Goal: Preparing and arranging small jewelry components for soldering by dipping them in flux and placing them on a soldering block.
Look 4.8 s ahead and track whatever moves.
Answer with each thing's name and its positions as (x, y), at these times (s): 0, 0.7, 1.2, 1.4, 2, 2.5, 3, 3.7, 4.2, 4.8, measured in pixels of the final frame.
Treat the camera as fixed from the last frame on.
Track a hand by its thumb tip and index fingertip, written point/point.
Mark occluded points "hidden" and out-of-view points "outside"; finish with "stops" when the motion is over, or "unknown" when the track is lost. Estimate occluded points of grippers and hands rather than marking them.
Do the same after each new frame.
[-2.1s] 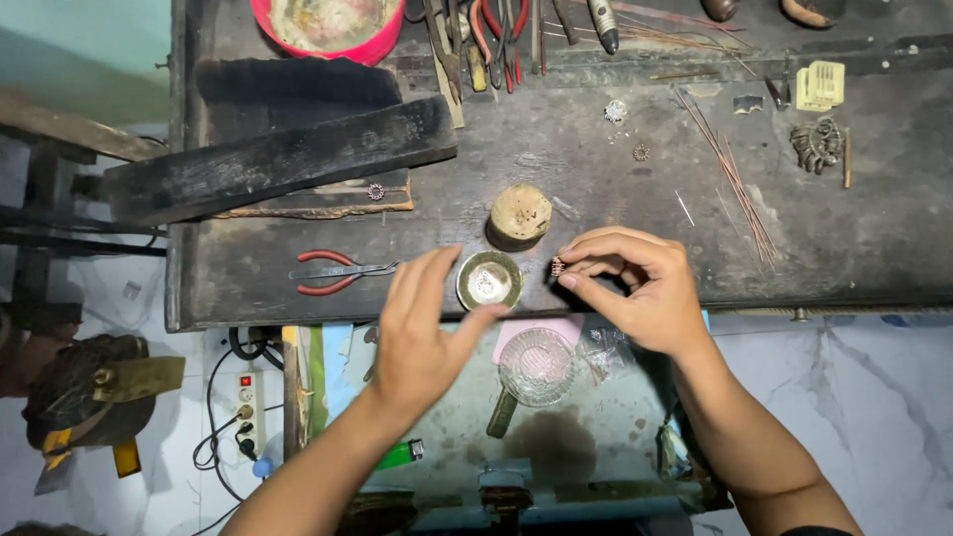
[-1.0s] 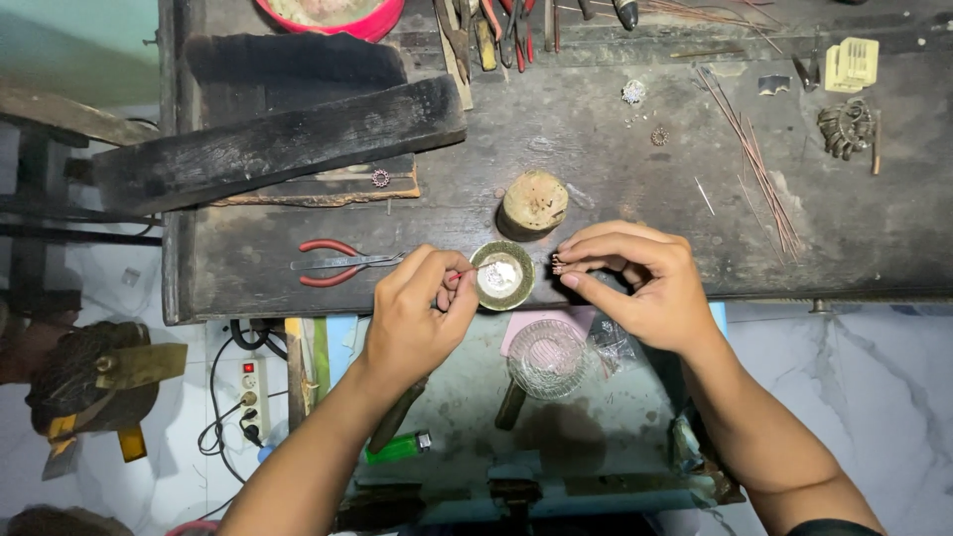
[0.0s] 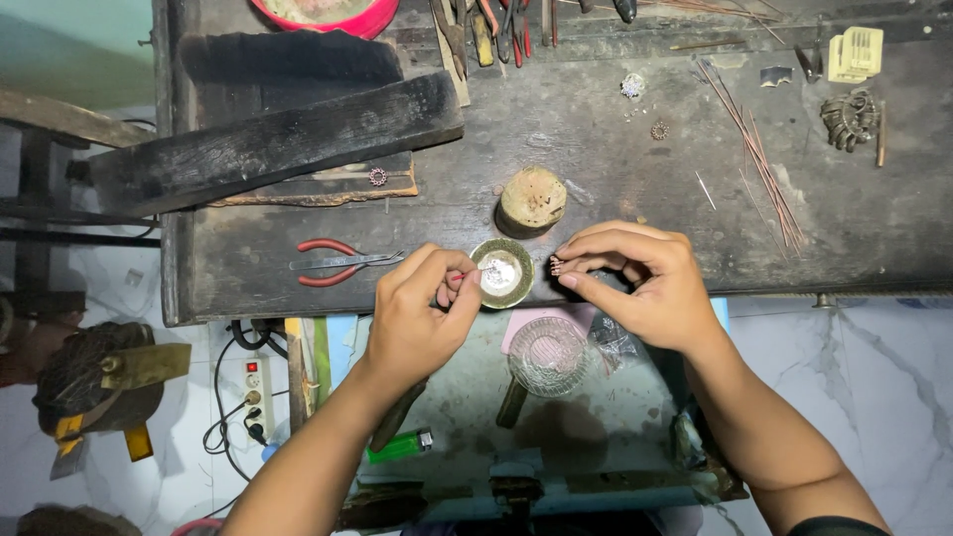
small copper jewelry setting: (555, 266) (551, 272) (549, 273) (548, 275) stops
thin red-handled applicator: (471, 272) (469, 270) (471, 272) (476, 276) (492, 286) (494, 288) (493, 287) (494, 287) (494, 287) (477, 282)
left hand: (472, 274)/(473, 281) (467, 271)/(467, 279) (470, 272)/(471, 281) (472, 278)/(473, 286) (490, 286)/(490, 287) (493, 289)/(495, 286) (494, 289)/(497, 286) (494, 289)/(497, 286) (495, 289)/(497, 286) (479, 281)/(479, 285)
right hand: (562, 274)/(563, 259) (560, 279)/(559, 263) (557, 280)/(557, 265) (557, 282)/(557, 267) (552, 287)/(551, 274) stops

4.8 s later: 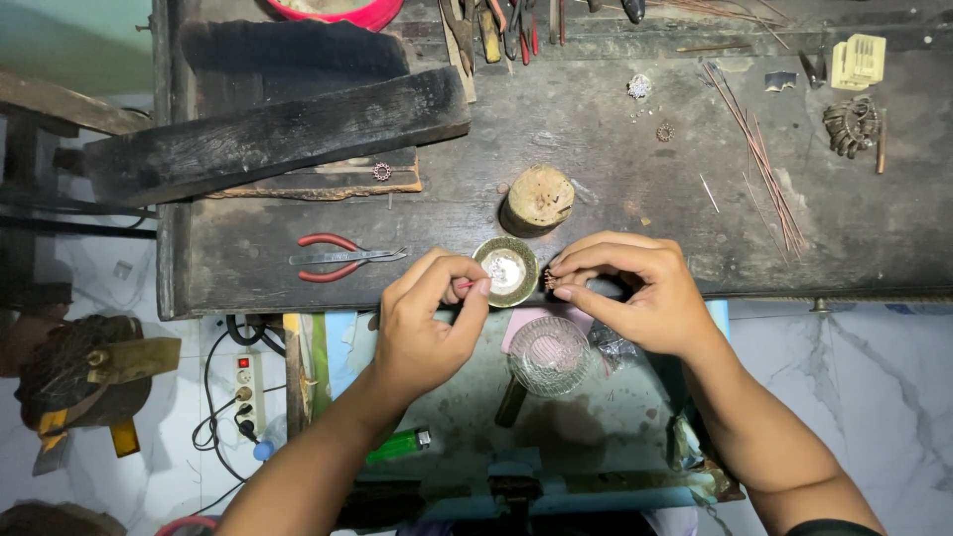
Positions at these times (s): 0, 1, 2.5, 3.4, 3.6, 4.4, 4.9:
thin red-handled applicator: (482, 280) (484, 270) (502, 288) (484, 269) (465, 275) stops
left hand: (484, 279)/(484, 283) (481, 273)/(481, 277) (504, 288)/(507, 287) (488, 292)/(480, 280) (531, 363)/(521, 356) (555, 404)/(540, 386) (559, 402)/(549, 378)
right hand: (556, 283)/(557, 275) (558, 277)/(562, 269) (555, 283)/(560, 272) (552, 282)/(557, 268) (531, 291)/(538, 278) (372, 124)/(343, 90) (373, 118)/(348, 64)

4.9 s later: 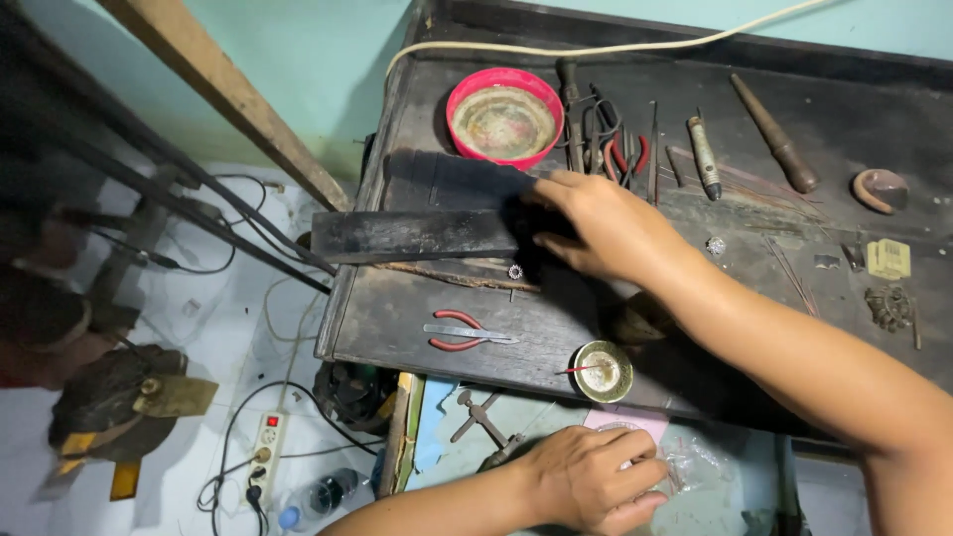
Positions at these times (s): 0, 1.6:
small green flux bowl: (602, 371) (753, 232)
blue-lined workbench drawer: (581, 491) (565, 451)
left hand: (664, 497)/(652, 474) (503, 522)/(511, 508)
right hand: (540, 239)/(532, 202) (746, 265)/(763, 207)

